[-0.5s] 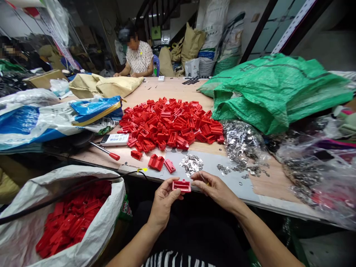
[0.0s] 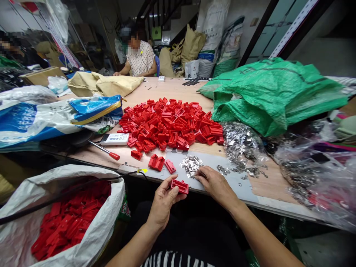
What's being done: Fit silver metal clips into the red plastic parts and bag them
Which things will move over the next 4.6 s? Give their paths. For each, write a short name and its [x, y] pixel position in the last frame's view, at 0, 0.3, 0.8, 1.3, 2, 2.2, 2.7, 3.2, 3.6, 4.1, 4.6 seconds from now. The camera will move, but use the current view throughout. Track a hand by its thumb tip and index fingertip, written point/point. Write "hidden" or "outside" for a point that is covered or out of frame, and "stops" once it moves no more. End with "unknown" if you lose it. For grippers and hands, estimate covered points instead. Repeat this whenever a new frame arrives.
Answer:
red plastic part: [180, 187] [182, 188] [182, 186] [188, 187] [184, 182] [185, 181] [186, 181] [186, 181] [183, 182] [188, 188] [187, 192]
small yellow-handled screwdriver: [206, 181] [206, 181] [206, 182] [206, 187] [200, 186] [198, 188] [198, 189] [193, 187] [201, 187] [199, 191] [198, 193]
left hand: [178, 186]/[177, 175] [180, 187]/[179, 176] [185, 188]/[179, 173] [192, 191]/[190, 176] [188, 186]/[189, 175] [189, 186]/[190, 173] [191, 188]/[192, 174] [190, 186]/[193, 174] [191, 187]/[186, 178] [183, 181]/[184, 184] [182, 182]/[184, 186]
right hand: [197, 175]/[197, 178] [197, 176]/[195, 178] [195, 182]/[198, 182] [194, 186]/[200, 185] [198, 186]/[194, 182] [198, 187]/[193, 186] [198, 187]/[194, 189] [196, 187]/[191, 188] [202, 186]/[197, 187] [198, 193]/[187, 180] [197, 190]/[186, 187]

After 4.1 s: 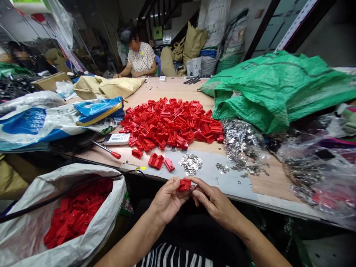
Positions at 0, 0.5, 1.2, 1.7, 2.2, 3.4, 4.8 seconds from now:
red plastic part: [184, 185] [183, 188] [161, 167] [170, 169] stops
red plastic part: [169, 165] [169, 165] [169, 163] [180, 172] [184, 187] [192, 198] [189, 190]
small yellow-handled screwdriver: [195, 188] [194, 190] [197, 182] [199, 177] [200, 201] [228, 173] [224, 188]
left hand: [180, 178]/[181, 181] [179, 179]/[181, 183] [162, 174]/[165, 166] [169, 177]/[169, 162] [192, 192]/[187, 176] [200, 203]/[199, 192] [195, 195]/[192, 184]
right hand: [194, 189]/[184, 178] [193, 187]/[183, 184] [173, 164]/[175, 165] [187, 173]/[188, 176] [191, 187]/[193, 204] [223, 172]/[225, 172] [210, 184]/[210, 185]

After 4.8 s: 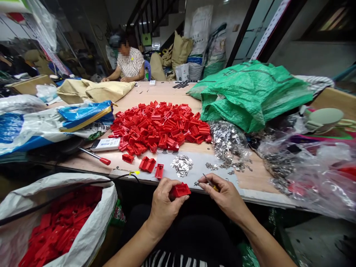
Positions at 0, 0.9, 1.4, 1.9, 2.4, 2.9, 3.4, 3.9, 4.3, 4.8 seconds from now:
red plastic part: [181, 191] [183, 192] [187, 200] [185, 199] [186, 202] [177, 192] [175, 192] [179, 194] [177, 190] [177, 195]
small yellow-handled screwdriver: [213, 185] [208, 188] [202, 189] [202, 193] [203, 195] [216, 176] [205, 176] [194, 177] [197, 181] [194, 190]
left hand: [186, 195]/[183, 184] [185, 195]/[185, 185] [186, 199]/[192, 191] [191, 203]/[191, 191] [193, 212]/[190, 197] [179, 193]/[177, 182] [175, 190]/[174, 182] [175, 188]/[178, 188] [180, 194]/[175, 179] [183, 198]/[180, 190]
right hand: [200, 183]/[200, 184] [195, 184]/[191, 184] [189, 190]/[195, 191] [192, 194]/[190, 188] [196, 203]/[192, 192] [206, 174]/[204, 174] [185, 175]/[182, 175] [185, 175]/[184, 175] [185, 179]/[187, 182] [182, 186]/[187, 192]

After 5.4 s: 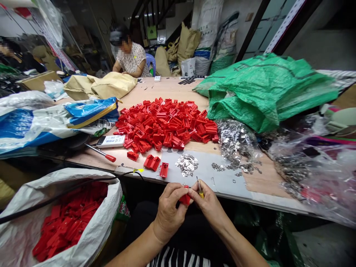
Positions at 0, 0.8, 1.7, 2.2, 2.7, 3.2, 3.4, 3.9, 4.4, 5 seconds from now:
red plastic part: [186, 198] [195, 193] [183, 183] [183, 184] [183, 183] stops
small yellow-handled screwdriver: [201, 192] [212, 191] [193, 188] [190, 189] [197, 186] [195, 184] [194, 182] [194, 186] stops
left hand: [188, 198]/[190, 191] [205, 203]/[199, 188] [188, 189]/[189, 177] [188, 189]/[189, 179] [187, 188]/[187, 179] [181, 176]/[181, 179] [179, 176]/[182, 177] [183, 177]/[181, 179] [186, 186]/[188, 174] [189, 187]/[190, 176]
right hand: [188, 187]/[195, 194] [201, 190]/[206, 193] [195, 188]/[192, 190] [194, 188]/[191, 192] [196, 185]/[195, 188] [195, 183]/[186, 171] [193, 184]/[183, 173] [195, 184]/[188, 178] [196, 186]/[190, 184] [194, 185]/[189, 186]

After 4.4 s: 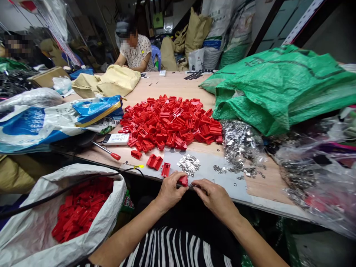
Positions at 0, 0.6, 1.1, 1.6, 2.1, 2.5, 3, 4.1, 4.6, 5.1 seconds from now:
red plastic part: [182, 181] [183, 181] [183, 182] [183, 182] [185, 183] [185, 185] [185, 189] [162, 162] [164, 160] [164, 164]
red plastic part: [151, 161] [151, 161] [151, 161] [151, 161] [151, 161] [151, 161] [151, 161] [156, 157] [161, 156] [165, 157]
red plastic part: [157, 163] [157, 163] [157, 163] [157, 163] [157, 163] [157, 163] [157, 163] [166, 160] stops
left hand: [186, 187]/[189, 176] [189, 188]/[191, 177] [190, 189]/[190, 177] [189, 188]/[190, 178] [183, 177]/[183, 180] [182, 178]/[187, 179] [187, 184]/[186, 189] [168, 171]/[167, 161] [165, 169]/[169, 161] [163, 168]/[166, 161]
right hand: [196, 187]/[190, 185] [195, 186]/[190, 187] [195, 186]/[190, 187] [194, 186]/[188, 185] [195, 189]/[187, 174] [194, 190]/[186, 178] [198, 181]/[190, 183] [198, 184]/[192, 184] [195, 186]/[190, 188] [196, 187]/[192, 190]

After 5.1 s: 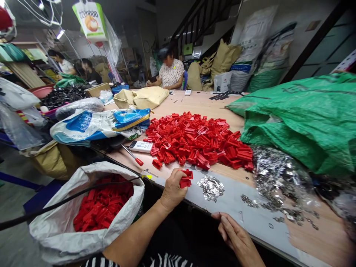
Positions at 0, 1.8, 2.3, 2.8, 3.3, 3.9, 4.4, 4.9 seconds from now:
red plastic part: [157, 164] hidden [180, 174] [185, 180] [197, 211] [203, 214] [207, 217] [205, 214]
small yellow-handled screwdriver: hidden hidden hidden hidden [246, 216] [268, 212] [277, 224] [259, 222]
silver metal clip: hidden hidden hidden hidden hidden hidden [259, 213] [235, 208]
left hand: [183, 184]/[187, 178] [168, 170]/[159, 154] [175, 181]/[173, 170] [181, 180]/[186, 176] [200, 207]/[197, 204] [200, 208]/[204, 204] [206, 210]/[205, 202] [201, 202]/[207, 209]

